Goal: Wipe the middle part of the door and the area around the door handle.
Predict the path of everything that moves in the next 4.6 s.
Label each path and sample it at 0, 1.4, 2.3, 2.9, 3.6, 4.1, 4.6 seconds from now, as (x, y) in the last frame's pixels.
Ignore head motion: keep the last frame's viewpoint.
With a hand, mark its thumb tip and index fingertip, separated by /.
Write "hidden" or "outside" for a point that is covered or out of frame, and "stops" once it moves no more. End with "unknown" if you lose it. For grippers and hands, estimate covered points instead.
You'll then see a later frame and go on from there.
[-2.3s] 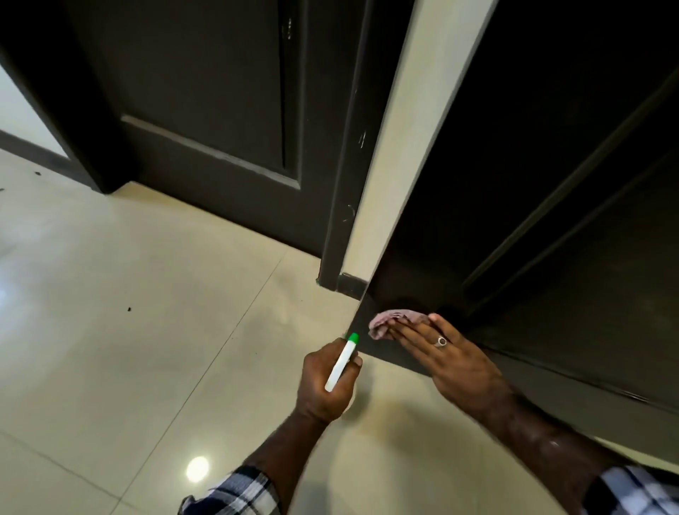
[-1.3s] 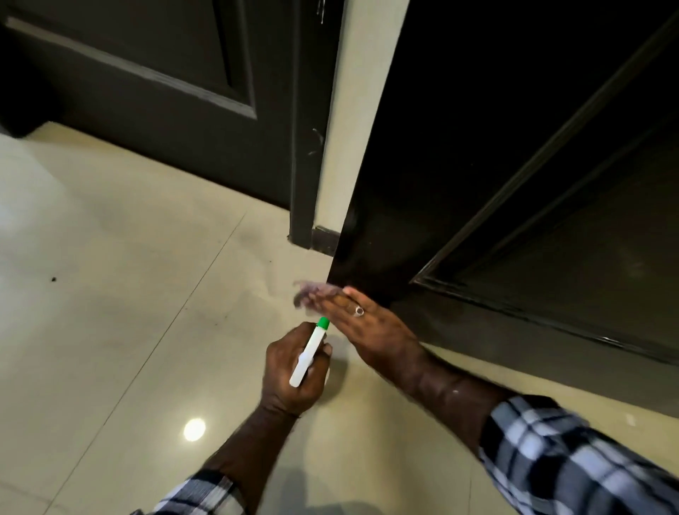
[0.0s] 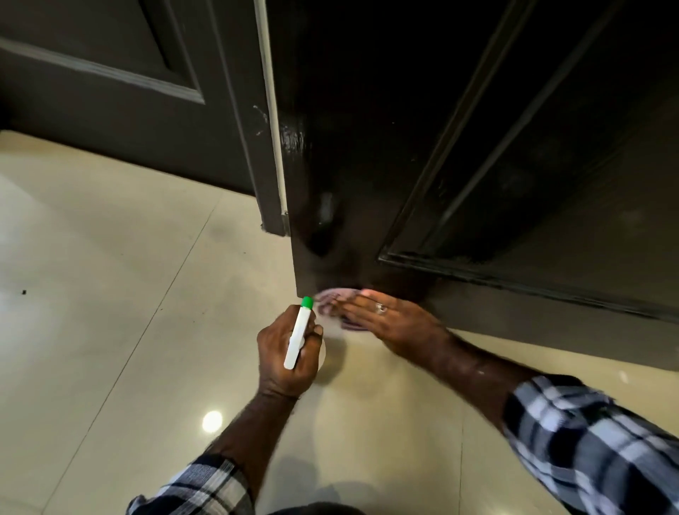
white spray bottle with green nozzle: (297, 337) (371, 330) (526, 331) (677, 340) (568, 331) (495, 338) (369, 326)
purple and pink checked cloth: (338, 305) (421, 359) (547, 369) (617, 382) outside (599, 318) (562, 311)
left hand: (313, 325)/(315, 327) (400, 314)/(386, 309) (544, 339)/(546, 338) outside (602, 337)/(579, 320) (507, 351)/(519, 357) (391, 324)/(400, 323)
right hand: (388, 313)/(353, 300) (447, 368)/(453, 346) (596, 362)/(571, 340) (661, 390)/(638, 365) outside (587, 310)/(609, 303) (570, 304)/(580, 303)

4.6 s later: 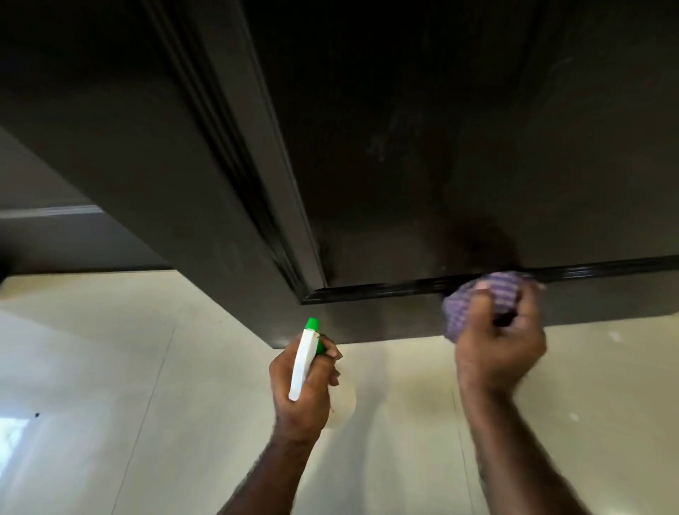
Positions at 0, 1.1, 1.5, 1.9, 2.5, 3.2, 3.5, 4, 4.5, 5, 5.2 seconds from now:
white spray bottle with green nozzle: (307, 366) (350, 388) (364, 394) (404, 384) (453, 384) (451, 386) (450, 388) (440, 395) (344, 429) (345, 419) (346, 414)
purple and pink checked cloth: (486, 299) (479, 315) (495, 313) (532, 304) (649, 299) (607, 315) (575, 323) (512, 334) (410, 341) (362, 341) (483, 329)
left hand: (326, 358)/(336, 354) (363, 377)/(369, 374) (384, 387)/(389, 383) (418, 378)/(431, 375) (469, 383)/(478, 385) (465, 385)/(476, 388) (464, 385)/(474, 386) (457, 389)/(459, 393) (363, 415)/(372, 416) (362, 405)/(367, 409) (362, 399)/(367, 405)
right hand: (486, 292)/(502, 286) (441, 319)/(467, 304) (531, 326)/(539, 303) (503, 315)/(550, 299) (611, 305)/(637, 305) (599, 321)/(610, 311) (599, 325)/(603, 319) (512, 333)/(541, 338) (435, 339)/(449, 335) (374, 348)/(382, 335) (485, 328)/(504, 312)

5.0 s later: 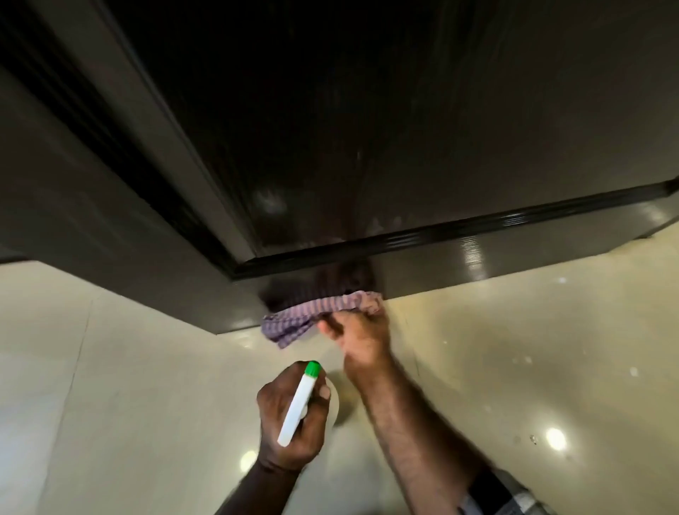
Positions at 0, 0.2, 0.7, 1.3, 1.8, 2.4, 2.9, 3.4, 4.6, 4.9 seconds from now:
white spray bottle with green nozzle: (300, 405) (302, 399) (304, 389) (301, 390) (324, 351) (345, 389) (303, 394) (172, 340) hidden hidden
purple and pink checked cloth: (316, 313) (444, 286) (350, 304) (322, 318) (482, 327) (547, 454) (547, 433) (478, 207) hidden hidden
left hand: (319, 386)/(325, 389) (319, 379)/(325, 385) (318, 373)/(323, 376) (316, 370)/(320, 370) (343, 348)/(342, 350) (385, 408)/(354, 370) (330, 413)/(289, 380) (211, 339)/(172, 326) unknown
right hand: (330, 320)/(338, 304) (445, 284)/(464, 266) (384, 304)/(399, 288) (345, 315)/(342, 307) (492, 334)/(507, 295) (563, 475)/(560, 426) (566, 450)/(565, 398) (434, 217)/(473, 212) unknown

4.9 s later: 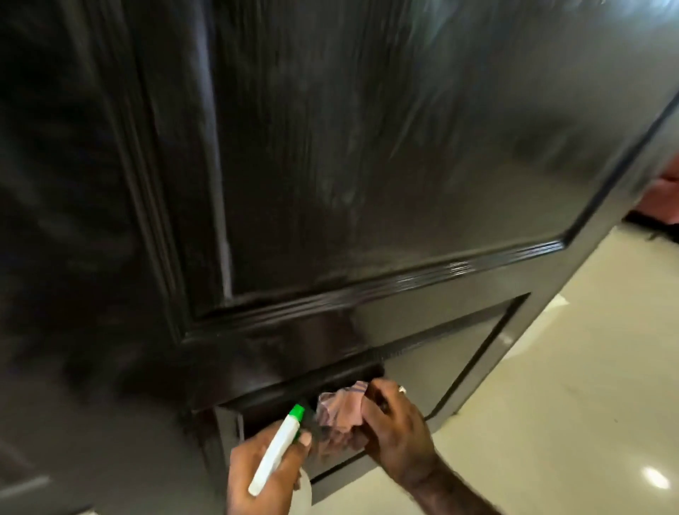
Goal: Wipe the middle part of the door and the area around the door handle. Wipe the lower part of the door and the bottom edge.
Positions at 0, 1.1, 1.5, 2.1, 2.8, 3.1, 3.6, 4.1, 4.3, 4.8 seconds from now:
white spray bottle with green nozzle: (278, 462) hidden hidden (409, 354) (492, 307) (495, 304) (431, 330) (229, 413) (45, 497) outside
purple and pink checked cloth: (342, 415) hidden hidden (457, 303) (644, 140) (592, 211) (513, 290) (506, 263) (391, 301) (271, 316)

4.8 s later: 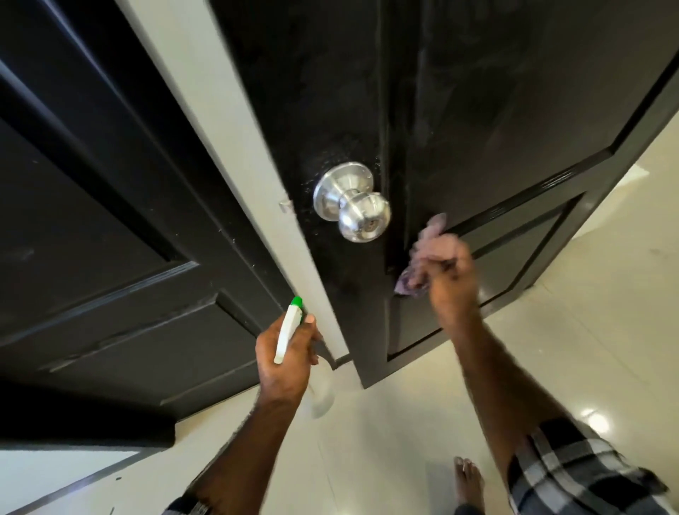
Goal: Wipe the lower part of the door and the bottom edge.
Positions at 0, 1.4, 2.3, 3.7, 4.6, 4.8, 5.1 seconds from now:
white spray bottle with green nozzle: (296, 350) (213, 357) (364, 332) (227, 281) (226, 301) (226, 295) (220, 299)
purple and pink checked cloth: (426, 254) (415, 321) (483, 280) (342, 209) (355, 235) (350, 215) (348, 208)
left hand: (306, 319)/(288, 314) (239, 289)/(251, 296) (430, 337)/(417, 352) (276, 244)/(272, 254) (275, 242)/(263, 242) (279, 235)/(262, 227) (273, 229)/(251, 217)
right hand: (424, 255)/(425, 243) (441, 321)/(439, 283) (521, 275)/(506, 242) (334, 221)/(358, 193) (381, 197)/(370, 185) (360, 175)/(357, 179) (345, 251)/(332, 206)

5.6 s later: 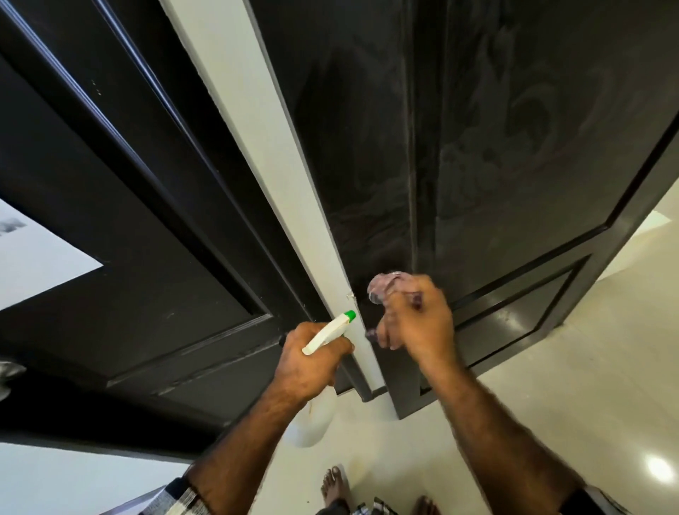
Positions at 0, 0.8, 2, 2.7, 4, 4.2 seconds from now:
white spray bottle with green nozzle: (318, 367) (294, 357) (304, 355) (304, 355) (297, 350) (303, 348)
purple and pink checked cloth: (390, 291) (394, 294) (391, 319) (385, 310) (409, 275) (388, 292)
left hand: (346, 338)/(328, 326) (326, 327)/(315, 322) (341, 332)/(331, 322) (338, 329)/(328, 318) (331, 322)/(320, 305) (335, 319)/(324, 301)
right hand: (387, 301)/(391, 290) (379, 318)/(381, 300) (396, 287)/(403, 283) (416, 289)/(399, 285) (365, 304)/(380, 273) (375, 322)/(368, 288)

